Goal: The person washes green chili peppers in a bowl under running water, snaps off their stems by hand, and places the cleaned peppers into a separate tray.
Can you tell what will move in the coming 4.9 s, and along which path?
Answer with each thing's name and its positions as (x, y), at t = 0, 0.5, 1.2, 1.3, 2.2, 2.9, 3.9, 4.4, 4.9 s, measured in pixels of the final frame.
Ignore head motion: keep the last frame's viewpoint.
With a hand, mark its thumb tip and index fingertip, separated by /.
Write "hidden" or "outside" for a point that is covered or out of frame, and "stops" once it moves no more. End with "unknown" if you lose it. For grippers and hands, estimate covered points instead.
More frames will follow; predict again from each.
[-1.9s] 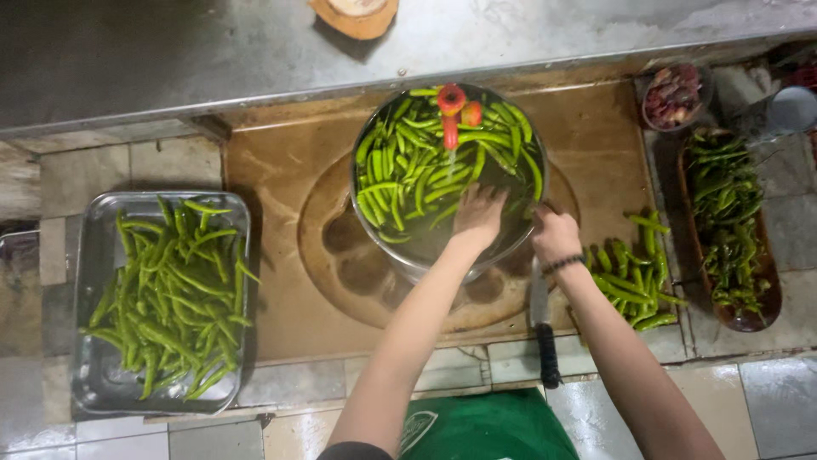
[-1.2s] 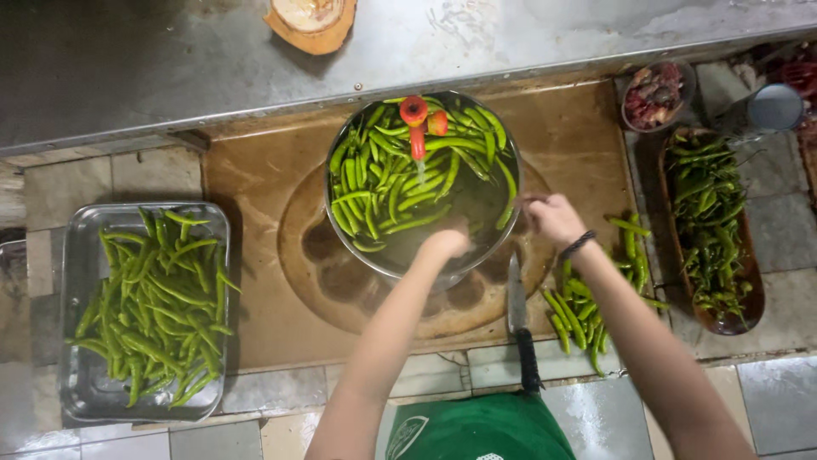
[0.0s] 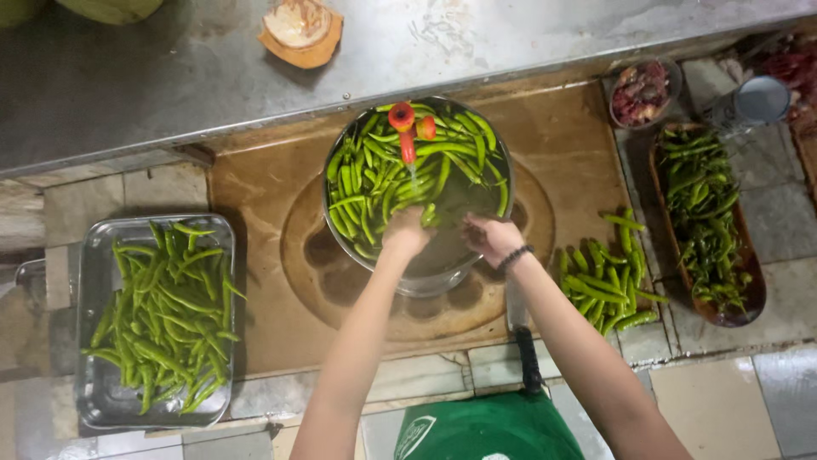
handful of green chili peppers: (425, 217) (429, 222) (347, 250) (293, 260) hidden hidden hidden hidden hidden
handful of green chili peppers: hidden hidden hidden hidden hidden (432, 221) (408, 231) (413, 250) (386, 238)
left hand: (433, 233)/(422, 217) (438, 228)/(445, 216) (339, 239)/(342, 227) (292, 254)/(290, 241) (363, 256)/(357, 235) (422, 228)/(419, 216) (413, 235)/(421, 229) (421, 246)/(432, 246) (383, 221)/(392, 215)
right hand: (472, 215)/(470, 215) (477, 205)/(471, 208) (454, 241)/(449, 236) (454, 238)/(450, 233) (511, 211)/(513, 195) (482, 235)/(480, 218) (445, 228)/(444, 219) (442, 217)/(438, 224) (459, 221)/(454, 221)

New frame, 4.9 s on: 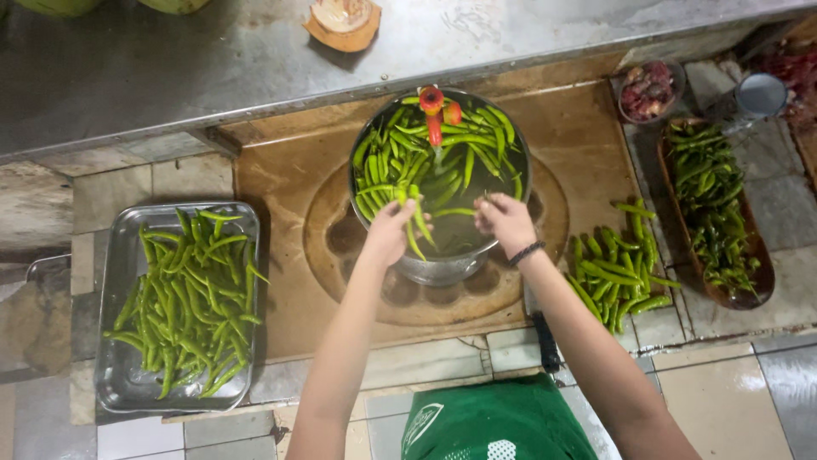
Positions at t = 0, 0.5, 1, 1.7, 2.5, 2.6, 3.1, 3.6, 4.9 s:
black-handled kitchen knife: (537, 314) (537, 314) (508, 319) (690, 270) (718, 277) (719, 281) (635, 287) (515, 312) (502, 305)
handful of green chili peppers: (415, 220) (441, 262) (484, 264) (624, 250) (571, 240) (545, 237) (478, 262) (186, 296) hidden
left hand: (413, 202)/(420, 199) (432, 257)/(436, 247) (483, 254)/(481, 247) (628, 253)/(628, 247) (587, 242)/(562, 234) (561, 238)/(539, 229) (463, 249)/(471, 241) (191, 291)/(178, 293) (437, 226)/(433, 199)
right hand: (483, 205)/(478, 205) (672, 226)/(701, 210) (501, 330)/(506, 322) (659, 275)/(653, 277) (720, 260)/(698, 281) (724, 259)/(702, 279) (625, 273)/(617, 289) (507, 321)/(518, 316) (453, 204)/(457, 201)

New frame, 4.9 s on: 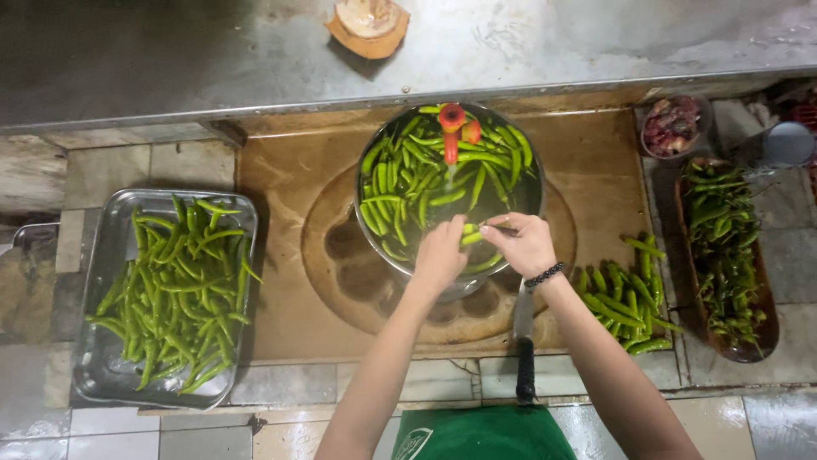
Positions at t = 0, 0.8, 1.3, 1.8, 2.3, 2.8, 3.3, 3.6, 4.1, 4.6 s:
handful of green chili peppers: (470, 235) (429, 222) (437, 237) (194, 255) hidden hidden hidden hidden hidden hidden
handful of green chili peppers: hidden hidden hidden hidden hidden (458, 231) (395, 219) (409, 222) (212, 263) hidden
left hand: (464, 250)/(463, 222) (443, 224)/(445, 217) (427, 221)/(432, 204) (239, 257)/(180, 235) (389, 258)/(349, 238) (443, 248)/(450, 221) (400, 231)/(379, 218) (427, 233)/(422, 226) (225, 276)/(207, 272) (325, 293)/(292, 278)
right hand: (486, 231)/(489, 227) (568, 212)/(566, 213) (620, 259)/(624, 250) (670, 272)/(684, 263) (431, 260)/(433, 244) (470, 208)/(463, 211) (479, 239)/(471, 233) (446, 245)/(445, 231) (452, 237)/(445, 226) (422, 236)/(414, 227)

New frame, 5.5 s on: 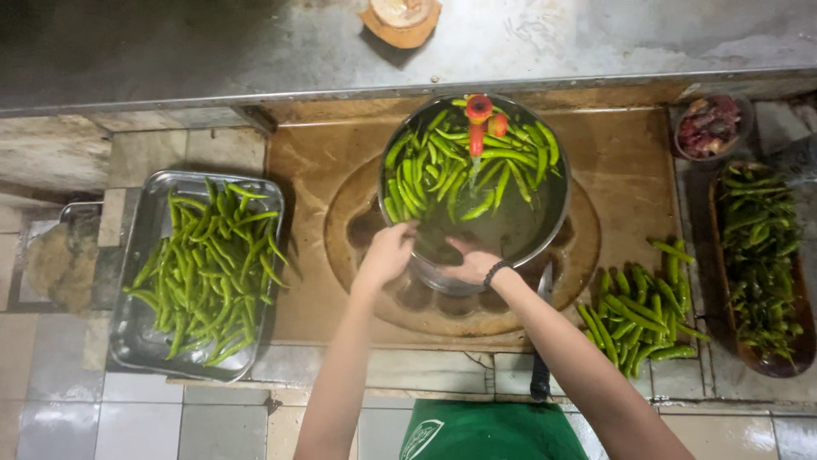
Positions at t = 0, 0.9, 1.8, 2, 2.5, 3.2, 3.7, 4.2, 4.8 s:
green chili pepper: hidden hidden (540, 214) (544, 212) (487, 235) (285, 275) (313, 282) hidden hidden
handful of green chili peppers: hidden hidden hidden hidden hidden hidden hidden (517, 209) (494, 204)
left hand: (407, 242)/(415, 224) (481, 252)/(482, 228) (534, 221)/(543, 204) (548, 230)/(542, 210) (490, 237)/(484, 220) (282, 288)/(280, 286) (310, 288)/(313, 280) (257, 300)/(224, 278) (496, 203)/(501, 200)
right hand: (443, 271)/(452, 239) (570, 211)/(572, 211) (756, 264)/(763, 258) (657, 244)/(654, 233) (512, 248)/(511, 242) (499, 224)/(494, 214) (498, 232)/(496, 219) (523, 204)/(519, 197) (500, 230)/(499, 240)

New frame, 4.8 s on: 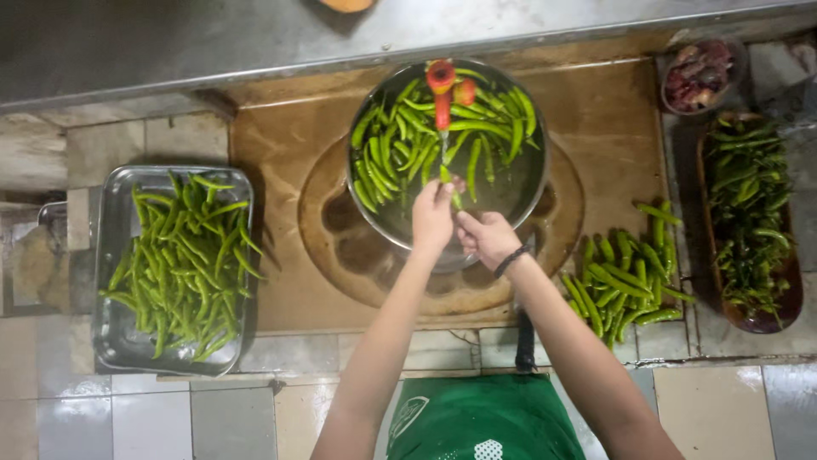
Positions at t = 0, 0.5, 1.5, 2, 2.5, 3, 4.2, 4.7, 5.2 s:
handful of green chili peppers: (451, 188) (433, 195) (398, 209) (365, 238) (410, 225) (438, 229) (391, 260) (329, 291) (361, 319)
green chili pepper: hidden hidden hidden hidden (468, 196) (461, 223) hidden hidden hidden
left hand: (450, 186)/(457, 183) (466, 182)/(447, 170) (419, 216)/(412, 226) (381, 232)/(379, 233) (436, 226)/(440, 223) (453, 238)/(450, 224) (411, 268)/(405, 250) (355, 296)/(346, 293) (381, 312)/(369, 301)
right hand: (459, 214)/(460, 225) (496, 220)/(490, 208) (505, 200)/(507, 193) (457, 220)/(454, 206) (478, 180)/(467, 189) (461, 236)/(454, 225) (529, 231)/(526, 234) (747, 267)/(754, 265) (794, 259)/outside

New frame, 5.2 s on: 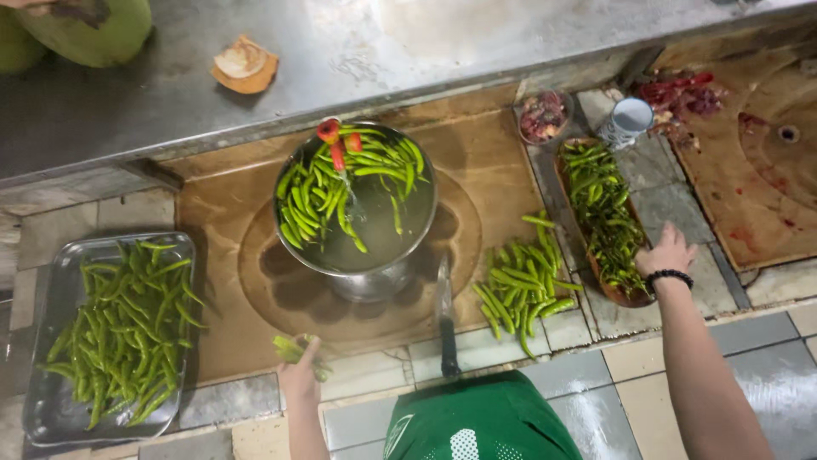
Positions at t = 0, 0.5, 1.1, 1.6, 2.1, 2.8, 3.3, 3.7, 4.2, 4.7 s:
black-handled kitchen knife: (446, 316) (439, 317) (502, 305) (605, 282) (605, 287) (576, 309) (450, 334) (441, 328) hidden hidden
handful of green chili peppers: (297, 354) (313, 327) (394, 304) (514, 265) (529, 257) (370, 308) (280, 347) (113, 335) hidden hidden
green chili pepper: hidden hidden (436, 298) (565, 280) (571, 271) hidden hidden hidden hidden hidden
green chili pepper: (351, 233) (351, 233) (351, 233) (351, 233) (351, 233) (351, 233) (351, 233) (351, 233) (331, 222) (290, 224)
left hand: (316, 344)/(305, 337) (339, 322)/(329, 313) (413, 299)/(406, 289) (540, 272)/(537, 262) (552, 264)/(548, 260) (366, 297)/(368, 294) (267, 337)/(276, 333) (136, 334)/(104, 343) (266, 282)/(252, 272) (346, 246)/(348, 244)
right hand: (640, 242)/(667, 217) (432, 346)/(440, 327) (500, 333)/(490, 315) (583, 288)/(575, 296) (597, 274)/(585, 290) (560, 298)/(557, 313) (454, 347)/(453, 337) (449, 334)/(454, 320) (361, 239)/(372, 228) (350, 256)/(356, 239)

